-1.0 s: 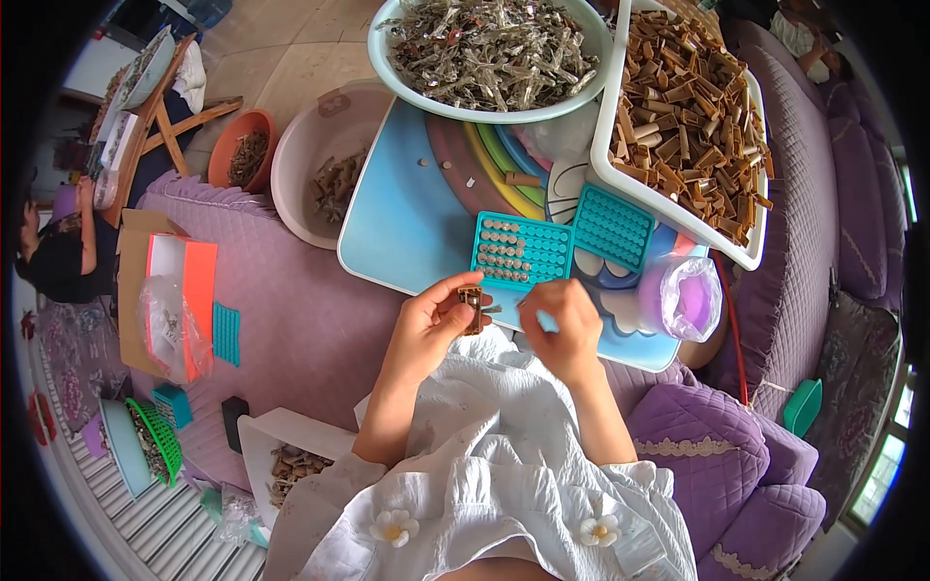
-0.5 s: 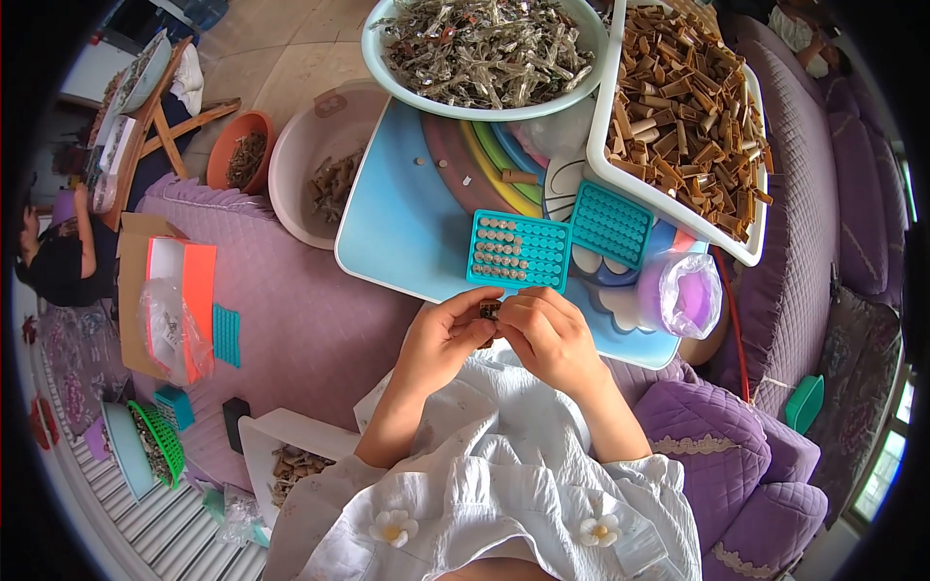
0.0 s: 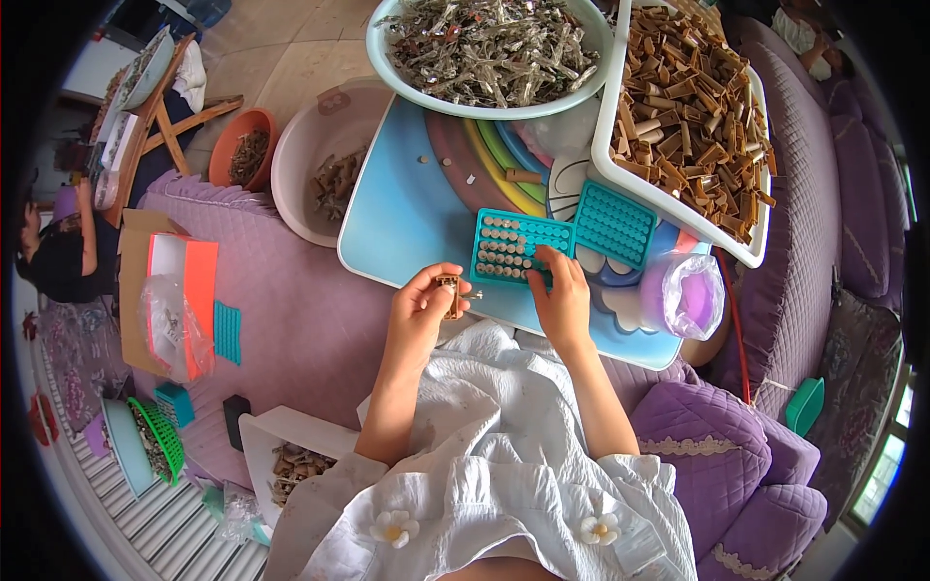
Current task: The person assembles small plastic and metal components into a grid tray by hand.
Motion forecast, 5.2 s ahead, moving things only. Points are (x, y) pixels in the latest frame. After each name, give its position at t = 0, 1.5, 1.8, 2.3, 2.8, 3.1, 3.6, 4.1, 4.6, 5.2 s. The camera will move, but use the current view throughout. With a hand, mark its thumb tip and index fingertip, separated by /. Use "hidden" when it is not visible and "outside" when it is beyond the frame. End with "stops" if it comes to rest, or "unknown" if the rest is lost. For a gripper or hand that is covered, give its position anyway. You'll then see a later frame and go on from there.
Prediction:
brown plastic casing with metal insert: (449, 295) (519, 310) (524, 315) (540, 318) (504, 285) (503, 278) (499, 273) (504, 289) (509, 297) (514, 303)
brown plastic cover half: hidden hidden hidden hidden hidden hidden (706, 179) (543, 288) (524, 295) (518, 300)
small silver button cell: (527, 267) (521, 303) hidden hidden hidden hidden hidden hidden hidden hidden
left hand: (448, 285)/(459, 272) (522, 318)/(531, 296) (531, 323)/(540, 303) (548, 321)/(559, 306) (503, 274)/(506, 258) (497, 266)/(504, 250) (483, 266)/(493, 241) (493, 296)/(495, 254) (512, 316)/(508, 274) (523, 313)/(524, 271)
right hand: (535, 273)/(541, 253) (534, 313)/(528, 286) (531, 322)/(514, 293) (583, 334)/(566, 297) (702, 156)/(710, 147) (694, 148)/(704, 146) (692, 178)/(714, 182) (537, 312)/(561, 286) (527, 317)/(544, 294) (519, 314)/(542, 297)

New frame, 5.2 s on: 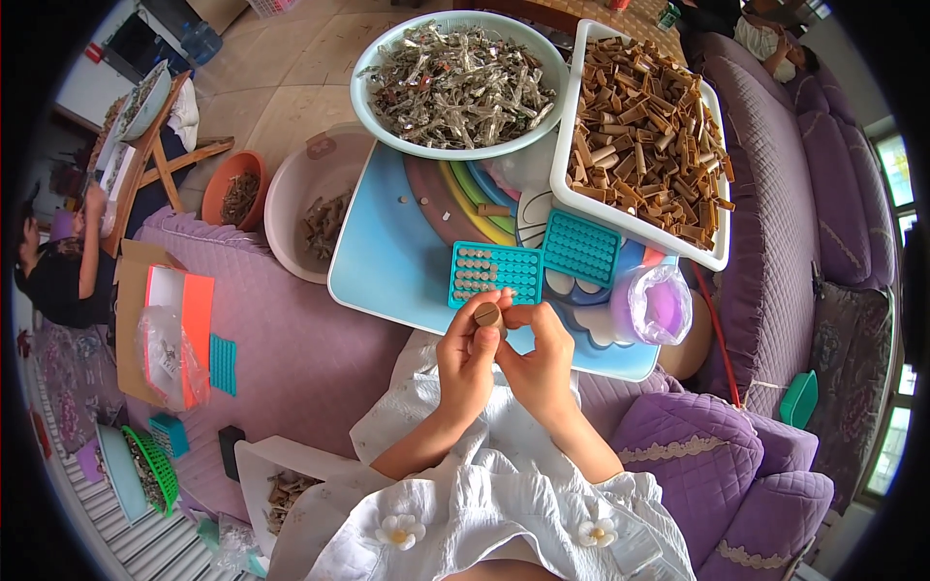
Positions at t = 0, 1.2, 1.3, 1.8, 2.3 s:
brown plastic casing with metal insert: (487, 320) (489, 323) (501, 319) (514, 326) (499, 311)
brown plastic cover half: (490, 317) (492, 322) (503, 318) (515, 324) (500, 311)
left hand: (494, 327)/(494, 291) (477, 315)/(505, 297) (501, 322)/(515, 300) (523, 328)/(528, 292) (480, 293)/(512, 281)
right hand: (492, 330)/(511, 312) (481, 341)/(500, 339) (490, 341)/(501, 339) (652, 296)/(650, 296) (645, 298)/(644, 298)

